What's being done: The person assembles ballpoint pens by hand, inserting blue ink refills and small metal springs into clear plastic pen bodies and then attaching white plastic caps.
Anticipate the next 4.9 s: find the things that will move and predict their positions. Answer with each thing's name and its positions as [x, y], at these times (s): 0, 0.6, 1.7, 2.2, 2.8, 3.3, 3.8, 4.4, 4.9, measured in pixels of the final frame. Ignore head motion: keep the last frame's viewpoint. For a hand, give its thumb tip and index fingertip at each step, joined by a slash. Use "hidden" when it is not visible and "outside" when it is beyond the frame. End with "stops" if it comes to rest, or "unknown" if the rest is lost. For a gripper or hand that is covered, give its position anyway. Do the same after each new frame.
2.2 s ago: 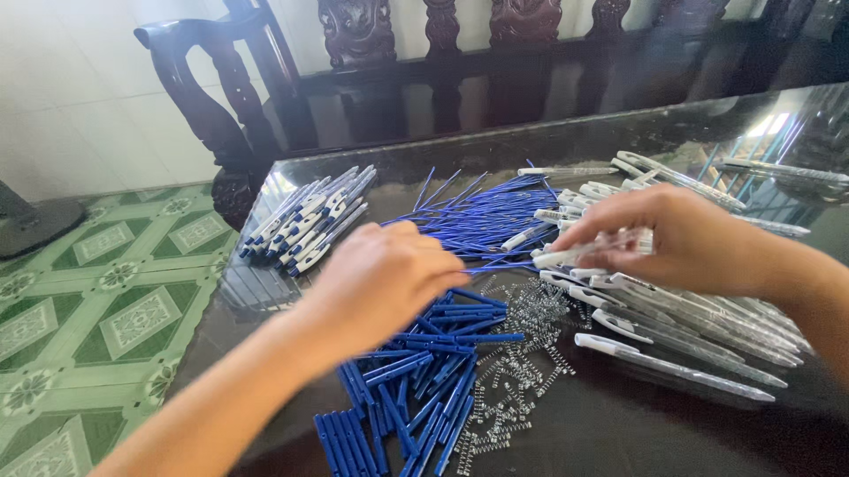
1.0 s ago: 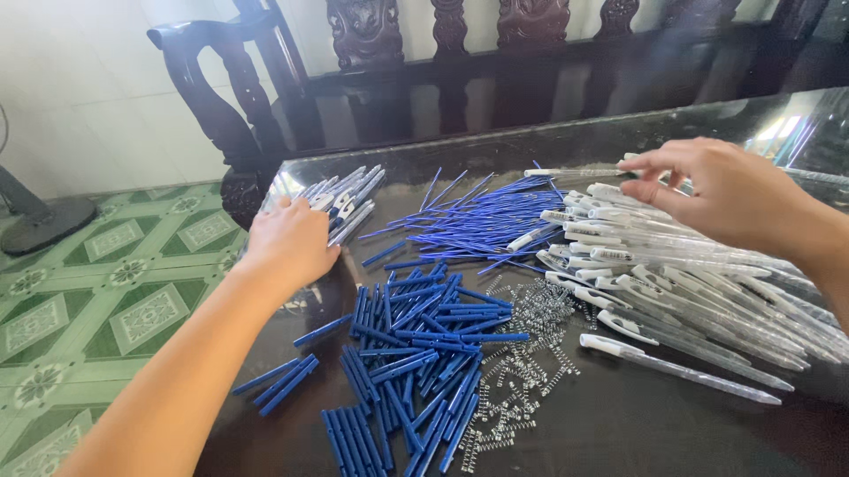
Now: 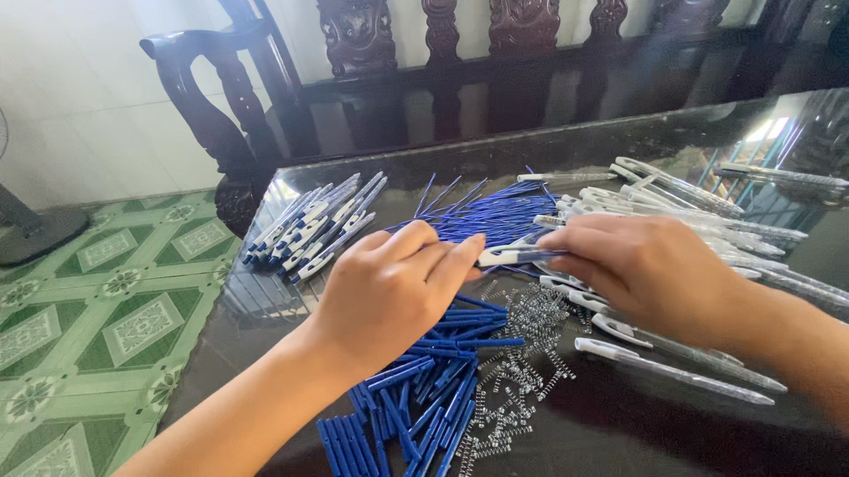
clear pen with white clip: [524, 254] [546, 251] [593, 242] [587, 252] hidden hidden hidden hidden hidden
clear pen with white clip: hidden hidden hidden hidden hidden [316, 268] [519, 295] [532, 277] [620, 215]
left hand: [476, 264]/[477, 238] [476, 251]/[462, 308] [450, 267]/[453, 276] [420, 239]/[422, 237] [334, 252]/[316, 244] [316, 269]/[325, 262] [511, 308]/[509, 298] [497, 287]/[458, 301] [406, 227]/[386, 258]
right hand: [558, 271]/[542, 250] [561, 266]/[522, 230] [596, 248]/[564, 242] [608, 266]/[564, 254] [635, 207]/[612, 200] [631, 190]/[624, 189] [537, 317]/[504, 249] [564, 284]/[538, 258] [608, 231]/[582, 218]

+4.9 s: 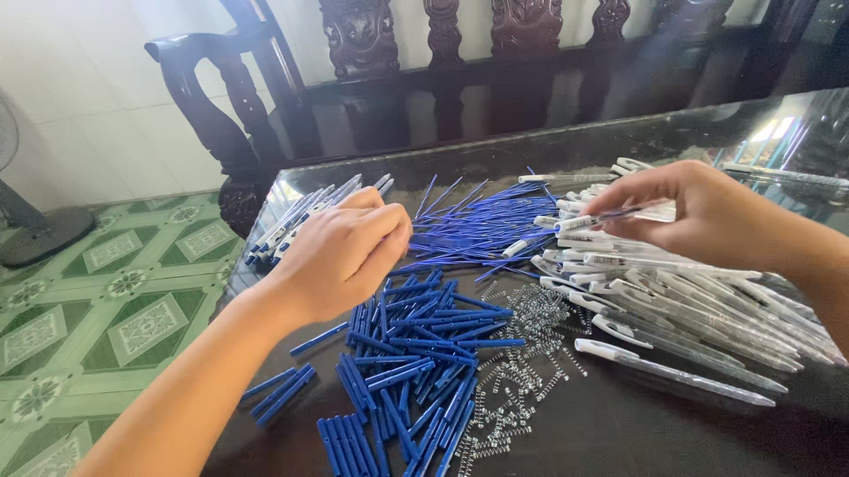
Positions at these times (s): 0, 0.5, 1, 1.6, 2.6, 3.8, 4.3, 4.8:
clear pen with white clip: [617, 216] [568, 265] [590, 242] hidden hidden hidden hidden hidden
clear pen with white clip: hidden hidden hidden hidden hidden [292, 261] [425, 206] [517, 274]
left hand: [404, 229]/[384, 260] [495, 321]/[483, 268] [423, 250]/[423, 247] [372, 255]/[344, 233] [336, 248]/[310, 232] [292, 267]/[297, 240] [362, 230]/[387, 234] [464, 277]/[461, 274]
right hand: [605, 232]/[579, 219] [562, 279]/[531, 268] [596, 252]/[566, 246] [625, 218]/[609, 208] [567, 250]/[563, 234] [723, 219]/[710, 215] [583, 217]/[582, 140] [548, 281]/[525, 272]

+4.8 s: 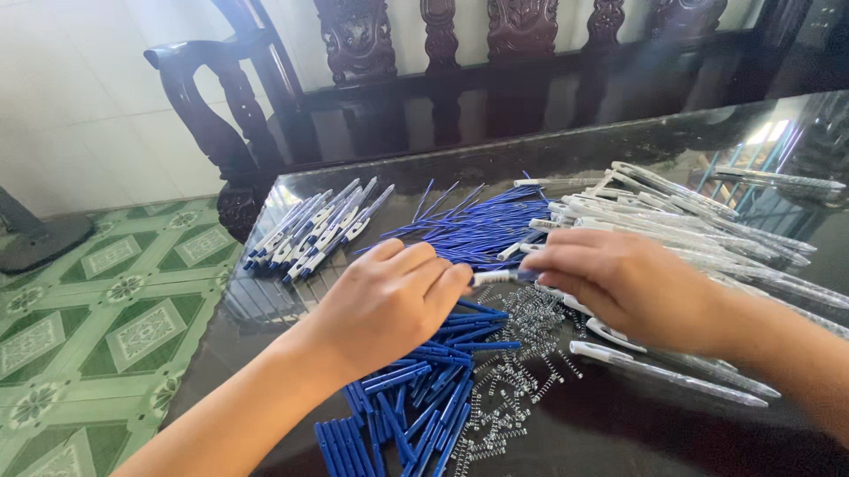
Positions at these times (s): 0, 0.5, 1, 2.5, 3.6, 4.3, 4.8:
clear pen with white clip: [515, 276] [547, 257] [552, 258] [574, 258] hidden hidden hidden
left hand: [462, 279]/[459, 276] [448, 278]/[422, 306] [477, 282]/[446, 323] [391, 274]/[376, 306] [402, 231]/[379, 239] [426, 321]/[393, 319] [338, 263]/[318, 249]
right hand: [545, 282]/[523, 274] [568, 271]/[543, 263] [548, 271]/[521, 247] [580, 271]/[568, 266] [648, 194]/[650, 184] [646, 218]/[647, 210] [642, 196]/[648, 201]

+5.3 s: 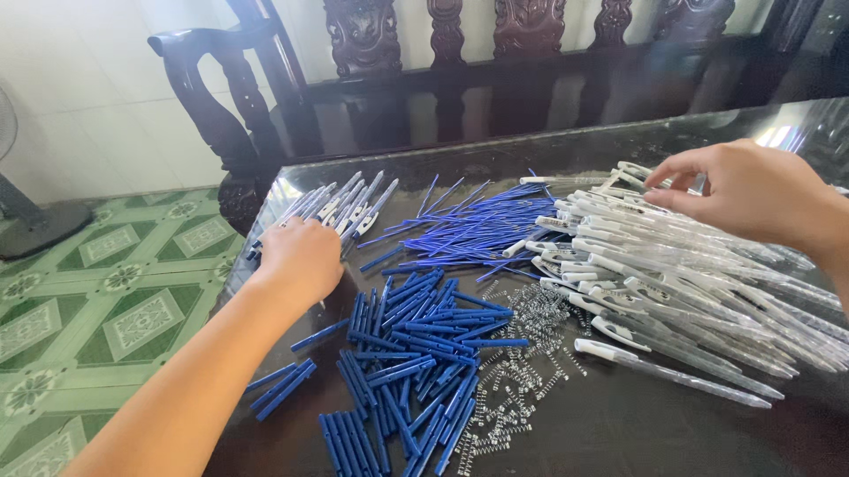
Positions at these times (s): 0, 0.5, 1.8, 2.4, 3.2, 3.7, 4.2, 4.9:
clear pen with white clip: [308, 265] [378, 199] [589, 254] [611, 238] [586, 252] [557, 288] hidden hidden
left hand: [341, 266]/[320, 256] [342, 220]/[340, 247] [437, 291]/[410, 330] [442, 329]/[385, 322] [437, 258]/[431, 253] [429, 244]/[424, 246] [362, 241]/[335, 215] [331, 267]/[321, 278]
right hand: [646, 193]/[649, 195] [593, 210]/[592, 142] [572, 269]/[548, 259] [596, 256]/[575, 251] [582, 260]/[557, 257] [549, 299]/[547, 296] [615, 209]/[602, 191] [609, 208]/[611, 195]

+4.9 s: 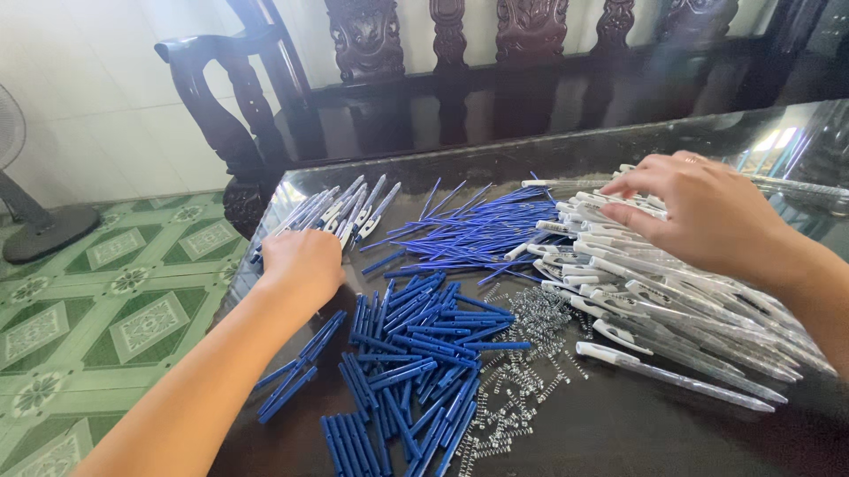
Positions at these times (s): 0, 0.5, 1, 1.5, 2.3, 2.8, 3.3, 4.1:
clear pen with white clip: [305, 258] [438, 223] [517, 283] [530, 286] [543, 277] [534, 281] [597, 251] [576, 246]
left hand: [331, 270]/[321, 281] [369, 276]/[400, 276] [497, 286]/[496, 255] [514, 311]/[455, 302] [492, 269]/[472, 326] [496, 282]/[471, 319] [475, 268]/[467, 281] [473, 332]/[421, 316]
right hand: [606, 211]/[608, 197] [539, 275]/[526, 206] [546, 300]/[553, 285] [550, 296]/[534, 275] [545, 294]/[532, 270] [553, 294]/[525, 271] [585, 272]/[562, 256] [594, 253]/[545, 249]

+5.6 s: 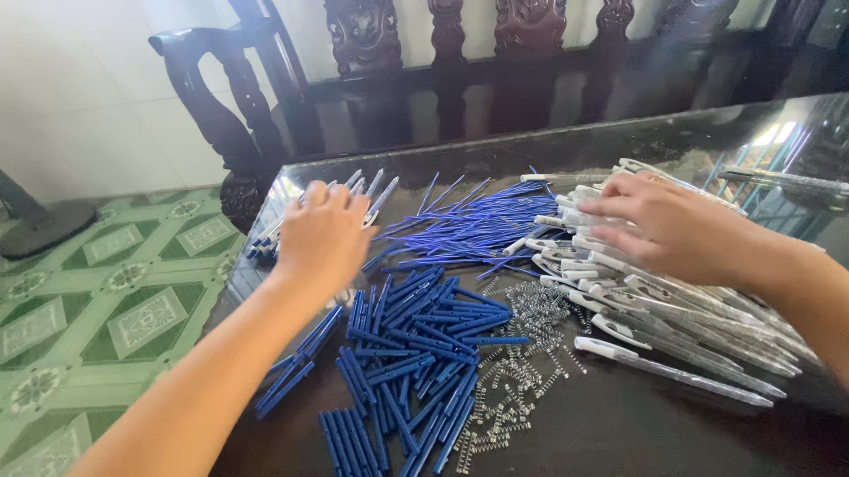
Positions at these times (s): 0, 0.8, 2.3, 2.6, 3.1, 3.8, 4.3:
clear pen with white clip: hidden [299, 236] [555, 266] [547, 247] [600, 245] [549, 289] [587, 273]
left hand: [373, 230]/[356, 211] [319, 291]/[303, 261] [482, 287]/[439, 320] [453, 262]/[438, 296] [448, 266]/[419, 311] [520, 317]/[521, 309] [436, 256]/[438, 254]
right hand: [594, 233]/[577, 210] [592, 222]/[575, 195] [559, 279]/[549, 270] [567, 264]/[530, 231] [578, 272]/[547, 226] [547, 284]/[521, 291] [583, 271]/[561, 281]

